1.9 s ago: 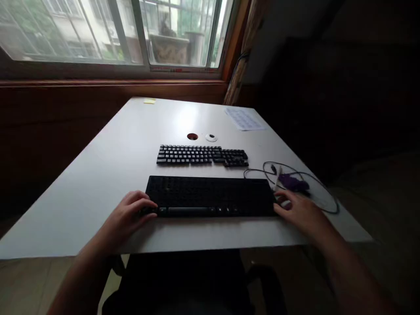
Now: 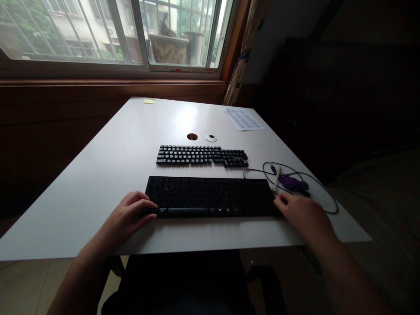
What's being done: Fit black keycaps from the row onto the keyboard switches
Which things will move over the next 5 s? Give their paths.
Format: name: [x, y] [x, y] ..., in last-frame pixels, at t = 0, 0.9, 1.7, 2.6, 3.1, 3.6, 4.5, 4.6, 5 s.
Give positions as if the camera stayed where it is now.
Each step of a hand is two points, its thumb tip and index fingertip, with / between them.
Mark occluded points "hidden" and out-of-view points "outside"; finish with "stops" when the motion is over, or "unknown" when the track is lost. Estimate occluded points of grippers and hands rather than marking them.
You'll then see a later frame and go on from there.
black keycap: [247, 164] [246, 163] [254, 166] [278, 208] stops
right hand: [277, 199]/[278, 204] [250, 165]/[246, 162] [255, 168]/[255, 167] [280, 212]/[275, 208] stops

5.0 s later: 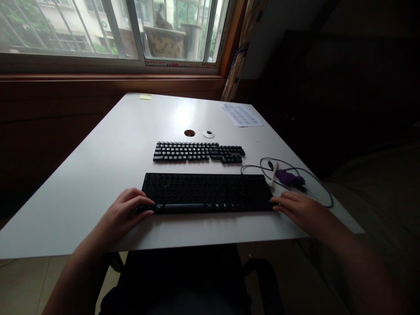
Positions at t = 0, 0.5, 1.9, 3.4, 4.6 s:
right hand: [276, 207]/[270, 203] [273, 201]/[269, 187] [267, 209]/[267, 187] [268, 226]/[263, 225] [264, 229]/[259, 227]

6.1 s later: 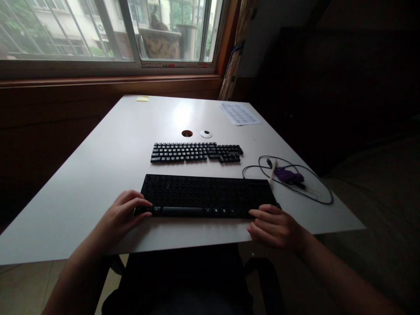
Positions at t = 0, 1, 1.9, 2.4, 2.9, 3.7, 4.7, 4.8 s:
right hand: [250, 227]/[254, 231] [281, 221]/[275, 218] [256, 226]/[243, 217] [248, 225]/[238, 216] [247, 218]/[236, 213] [271, 200]/[266, 191] [241, 161]/[238, 161] [241, 161]/[238, 160]

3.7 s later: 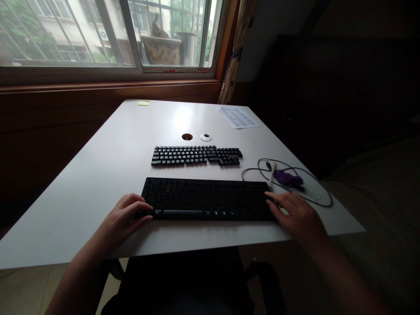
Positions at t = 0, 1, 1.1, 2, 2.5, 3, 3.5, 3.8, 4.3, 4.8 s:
black keycap: [237, 163] [237, 162] [238, 163] [263, 192] [268, 212] [269, 212] [268, 212] [267, 213] [268, 212] hidden
right hand: [271, 203]/[266, 194] [241, 164]/[237, 164] [241, 164]/[238, 163] [266, 195]/[264, 192] [270, 215]/[265, 211] [271, 215]/[266, 211] [271, 214]/[266, 211] [271, 214]/[266, 214] [268, 216]/[264, 210] [263, 209]/[266, 192]

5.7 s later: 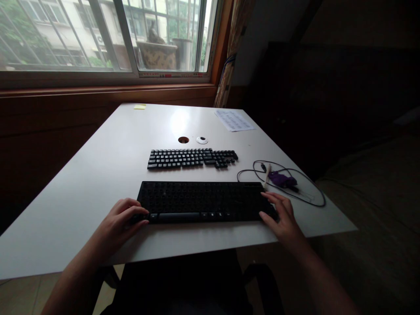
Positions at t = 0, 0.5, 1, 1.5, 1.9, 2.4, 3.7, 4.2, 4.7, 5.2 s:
black keycap: [232, 161] [232, 161] [232, 161] [232, 161] [232, 161] [232, 161] [228, 163] [229, 168] [247, 195] [251, 206]
right hand: [262, 210]/[263, 195] [262, 209]/[262, 195] [258, 225]/[253, 216] [259, 215]/[254, 208] [270, 216]/[264, 212] [270, 215]/[263, 210] [227, 165]/[225, 166] [230, 169]/[228, 169] [249, 196]/[248, 195] [252, 208]/[251, 208]

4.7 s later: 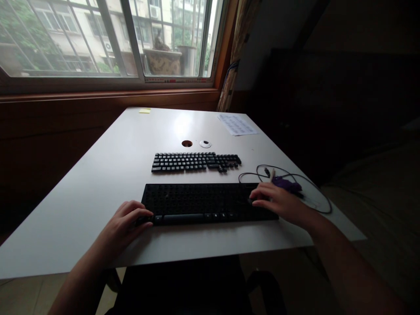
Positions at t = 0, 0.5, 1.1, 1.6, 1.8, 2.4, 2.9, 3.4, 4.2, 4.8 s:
black keycap: [251, 200] [255, 212] [254, 213] [253, 212] [253, 213] [255, 214] [254, 212] [254, 211] hidden hidden
left hand: [150, 224]/[152, 217] [150, 224]/[152, 217] [150, 223]/[152, 216] [150, 224]/[152, 217] [150, 224]/[152, 216] [151, 224]/[152, 216] [145, 218]/[144, 202] [142, 215]/[144, 205] [149, 223]/[152, 216] [149, 223]/[152, 216]
right hand: [253, 201]/[252, 201] [256, 214]/[255, 214] [256, 214]/[254, 214] [255, 214]/[252, 214] [255, 214]/[252, 214] [257, 223]/[251, 210] [262, 221]/[253, 212] [262, 225]/[253, 219] [229, 171]/[224, 168] [230, 173]/[226, 171]

